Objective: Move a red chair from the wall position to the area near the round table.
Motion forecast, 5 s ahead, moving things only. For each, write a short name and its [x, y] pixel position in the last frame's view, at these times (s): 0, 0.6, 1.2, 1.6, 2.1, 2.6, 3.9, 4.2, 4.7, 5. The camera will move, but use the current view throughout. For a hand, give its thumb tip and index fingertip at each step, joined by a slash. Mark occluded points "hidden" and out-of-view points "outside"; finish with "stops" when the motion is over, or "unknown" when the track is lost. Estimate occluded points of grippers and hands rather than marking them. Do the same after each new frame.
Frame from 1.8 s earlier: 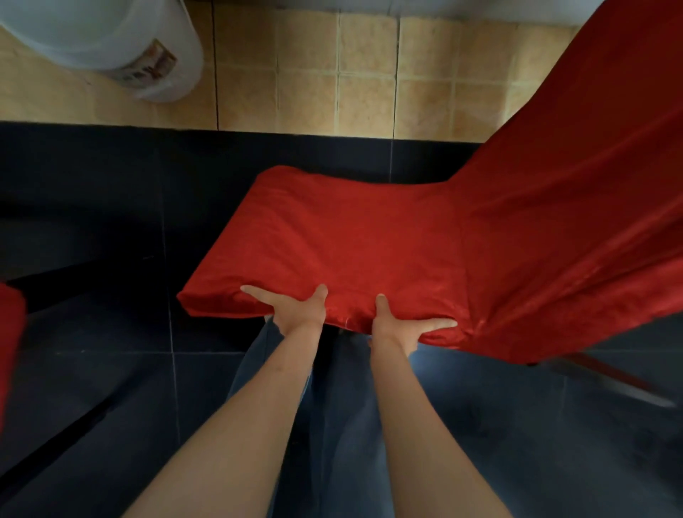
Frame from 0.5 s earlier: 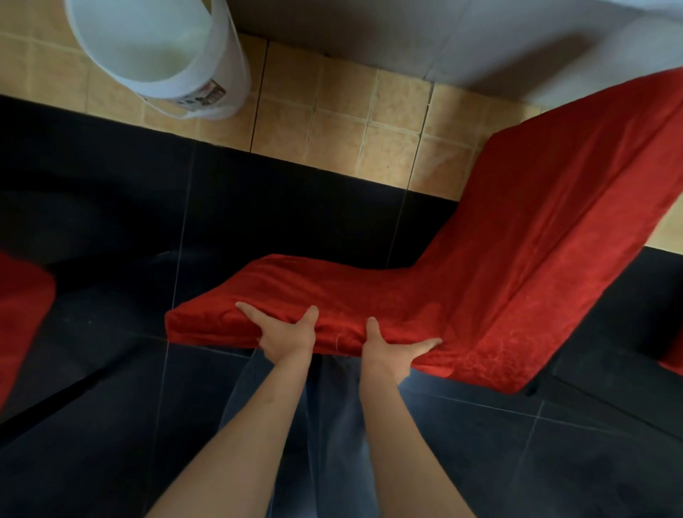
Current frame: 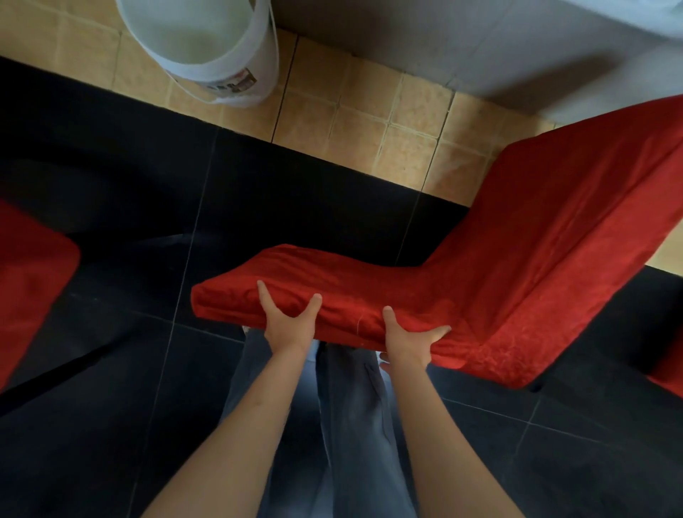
red chair with loose wrinkled cover: [459, 299] [417, 309] [387, 314] [388, 317] [391, 327] [417, 349] outside outside hidden hidden
left hand: [317, 294]/[256, 280] [252, 313]/[234, 273] [247, 315]/[228, 273] [245, 315]/[228, 279] [240, 322]/[224, 282] [228, 350]/[211, 298] outside unknown
right hand: [385, 308]/[450, 327] [302, 316]/[338, 268] [294, 321]/[311, 276] [291, 321]/[309, 288] [295, 327]/[312, 302] [319, 356]/[339, 322] outside outside outside outside

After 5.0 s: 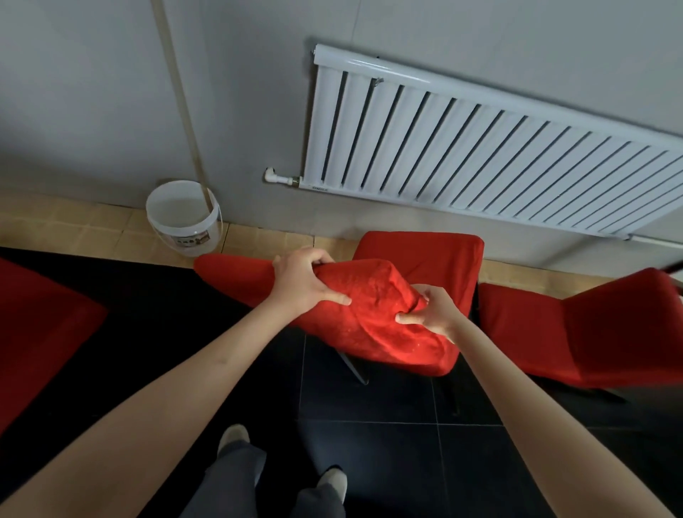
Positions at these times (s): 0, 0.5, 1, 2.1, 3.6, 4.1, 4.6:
red chair with loose wrinkled cover: [376, 308] [442, 337] [483, 348] [498, 347] [509, 348] [501, 334] [396, 298]
left hand: [355, 301]/[335, 272] [419, 338]/[414, 290] [448, 356]/[431, 291] [474, 335]/[445, 292] [506, 357]/[471, 308] [505, 357]/[486, 301] [585, 361]/[576, 309]
right hand: [394, 321]/[396, 302] [473, 355]/[479, 299] [530, 379]/[562, 296] [553, 383]/[576, 340] [564, 397]/[585, 360] [563, 400]/[602, 362] [621, 440]/[669, 403]

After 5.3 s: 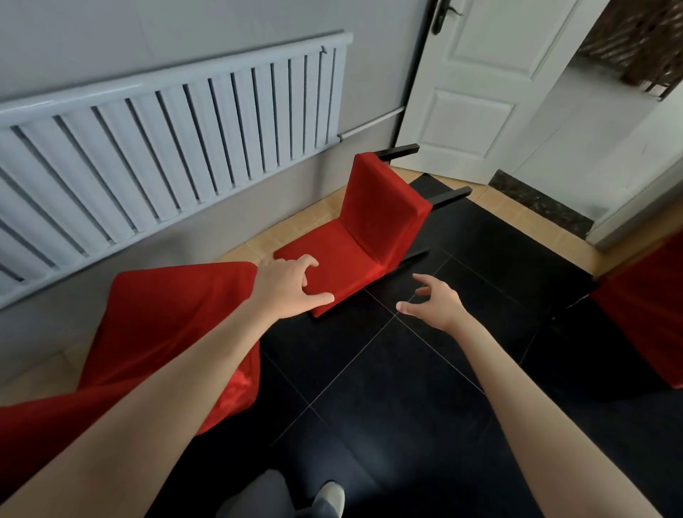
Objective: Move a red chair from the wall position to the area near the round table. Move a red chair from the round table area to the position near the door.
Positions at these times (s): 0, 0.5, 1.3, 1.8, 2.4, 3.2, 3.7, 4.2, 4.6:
left hand: [334, 292]/[316, 261] [344, 237]/[325, 221] [364, 209]/[344, 204] [363, 257]/[343, 258] [348, 290]/[329, 293] [342, 287]/[328, 306] [339, 283]/[327, 305] stops
right hand: [394, 304]/[413, 274] [394, 246]/[407, 231] [391, 212]/[391, 202] [373, 247]/[376, 240] [362, 277]/[367, 266] [358, 277]/[379, 271] stops

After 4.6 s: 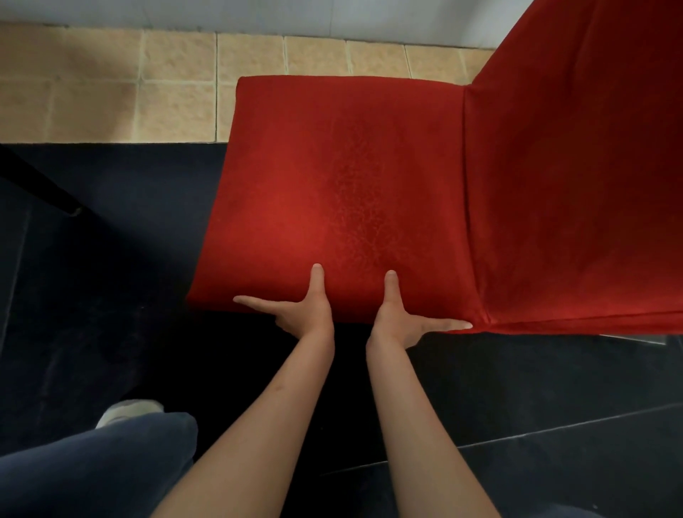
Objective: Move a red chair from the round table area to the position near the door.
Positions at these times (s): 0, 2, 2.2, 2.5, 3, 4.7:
red chair with smooth cover: [467, 203] [438, 240] [419, 256] [396, 281] [380, 301] [398, 22]
left hand: [318, 262]/[239, 299] [219, 314]/[79, 365] [165, 345]/outside [76, 372]/outside outside outside

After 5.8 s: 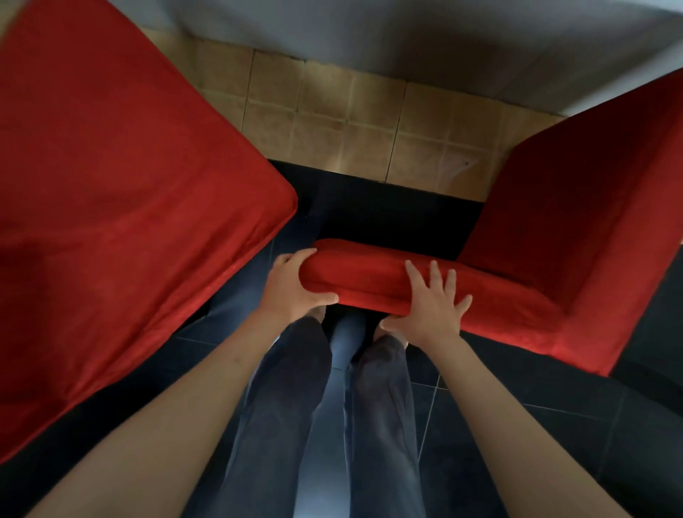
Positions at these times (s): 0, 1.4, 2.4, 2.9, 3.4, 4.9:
red chair with smooth cover: [502, 272] [481, 285] [521, 276] [588, 273] outside outside
left hand: [336, 298]/[316, 250] [331, 308]/[316, 252] [338, 298]/[326, 249] [368, 301]/[358, 218] [489, 332]/[481, 236] unknown
right hand: [380, 321]/[410, 257] [372, 309]/[396, 260] [413, 300]/[440, 281] [480, 310]/[519, 290] [664, 377]/outside outside

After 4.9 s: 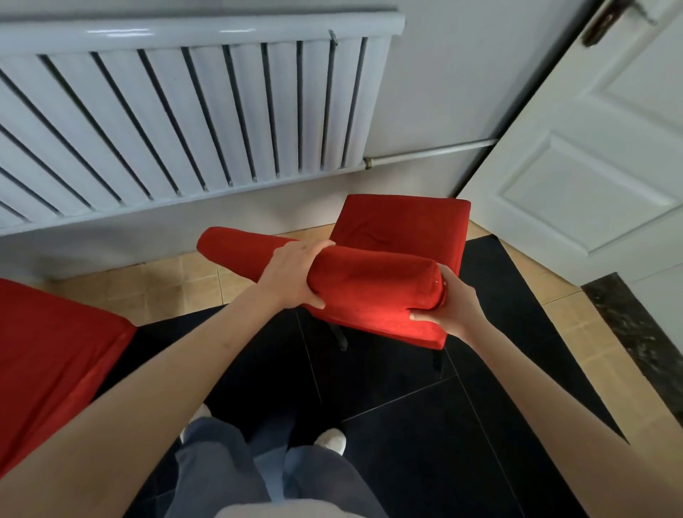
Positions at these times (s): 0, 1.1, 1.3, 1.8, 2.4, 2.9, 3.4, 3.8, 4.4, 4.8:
red chair with smooth cover: [368, 278] [414, 300] [415, 299] [402, 299] [379, 311] [372, 312] [347, 315] [339, 315] [308, 311] [305, 310]
left hand: [327, 306]/[333, 246] [380, 332]/[398, 285] [377, 332]/[398, 281] [372, 336]/[393, 285] [334, 338]/[372, 298] [325, 337]/[368, 299] [294, 331]/[345, 306] [286, 329]/[338, 307] [248, 310]/[317, 305] [258, 309]/[315, 303]
right hand: [406, 318]/[425, 263] [461, 394]/[490, 347] [452, 390]/[480, 344] [431, 388]/[475, 356] [372, 411]/[432, 402] [359, 413]/[417, 410] [304, 413]/[367, 428] [290, 409]/[353, 429] [231, 384]/[290, 428] [233, 376]/[289, 415]

